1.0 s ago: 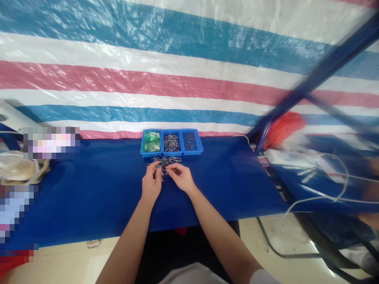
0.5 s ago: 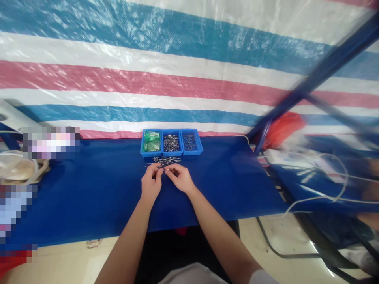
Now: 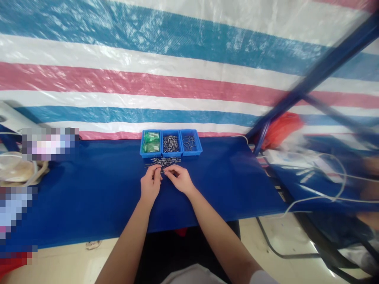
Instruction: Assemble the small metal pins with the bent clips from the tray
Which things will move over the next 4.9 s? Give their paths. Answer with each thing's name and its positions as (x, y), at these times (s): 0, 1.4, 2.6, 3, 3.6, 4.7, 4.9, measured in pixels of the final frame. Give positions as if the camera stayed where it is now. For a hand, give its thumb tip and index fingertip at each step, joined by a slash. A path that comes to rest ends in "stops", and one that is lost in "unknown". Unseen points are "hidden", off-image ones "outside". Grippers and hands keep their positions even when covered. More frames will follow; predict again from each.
left hand: (160, 170)/(160, 166) (162, 170)/(161, 168) (164, 171)/(165, 172) (166, 173)/(166, 175) (165, 174)/(167, 172) (159, 171)/(162, 176) (162, 172)/(163, 172)

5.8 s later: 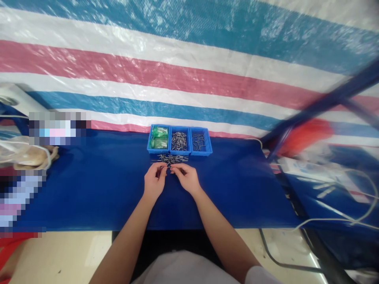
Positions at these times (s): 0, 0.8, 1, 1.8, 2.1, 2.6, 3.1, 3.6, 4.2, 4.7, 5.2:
left hand: (165, 168)/(166, 165) (166, 167)/(163, 164) (165, 167)/(163, 164) (167, 169)/(164, 164) (166, 168)/(165, 165) (165, 168)/(164, 164) (166, 168)/(164, 165) (166, 168)/(164, 164) (166, 170)/(167, 165) (173, 175)/(173, 167) (168, 172)/(167, 166)

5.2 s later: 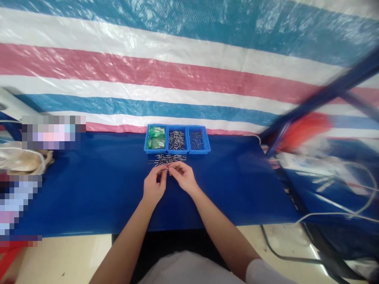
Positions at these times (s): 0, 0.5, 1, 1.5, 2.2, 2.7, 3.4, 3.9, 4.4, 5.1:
right hand: (169, 169)/(169, 168) (169, 171)/(169, 170) (169, 170)/(167, 170) (171, 168)/(170, 176) (170, 168)/(171, 176) (171, 168)/(171, 174) (174, 165)/(173, 165) (174, 165)/(174, 162) (176, 166)/(177, 153) (172, 175)/(165, 175)

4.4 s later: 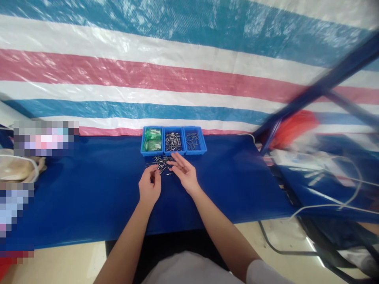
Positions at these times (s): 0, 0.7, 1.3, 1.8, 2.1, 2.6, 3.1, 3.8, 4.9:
right hand: (173, 168)/(174, 154) (170, 177)/(163, 177) (171, 170)/(169, 166) (171, 167)/(170, 165) (170, 167)/(169, 164) (168, 169)/(168, 166) (168, 169)/(168, 166) (168, 170)/(167, 168) (166, 172)/(165, 170)

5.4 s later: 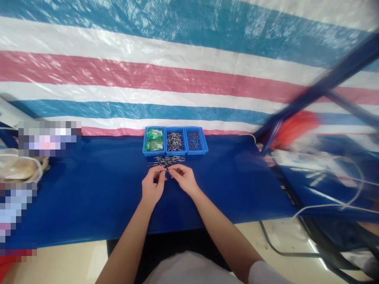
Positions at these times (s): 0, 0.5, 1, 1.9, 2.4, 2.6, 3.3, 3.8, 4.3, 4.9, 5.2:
right hand: (169, 170)/(168, 169) (167, 172)/(166, 170) (168, 171)/(167, 170) (166, 176)/(163, 174) (168, 172)/(168, 171) (168, 172)/(168, 171) (169, 170)/(169, 181) (167, 173)/(166, 174) (169, 171)/(168, 180) (168, 172)/(166, 176) (168, 173)/(164, 174)

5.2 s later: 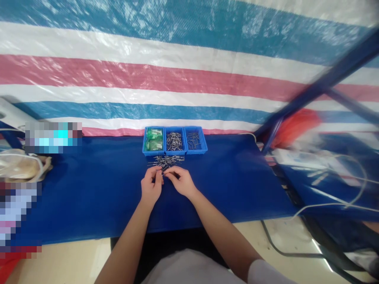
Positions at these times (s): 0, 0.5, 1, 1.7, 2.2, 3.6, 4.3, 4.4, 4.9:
left hand: (160, 172)/(160, 168) (159, 171)/(158, 167) (162, 172)/(158, 167) (163, 172)/(160, 170) (162, 172)/(160, 170) (162, 171)/(162, 170) (164, 172)/(163, 168) (165, 172)/(164, 167) (167, 170)/(169, 166)
right hand: (167, 173)/(164, 174) (165, 175)/(163, 173) (168, 171)/(167, 169) (170, 169)/(170, 168) (173, 167)/(174, 155) (171, 172)/(167, 171) (171, 168)/(172, 165) stops

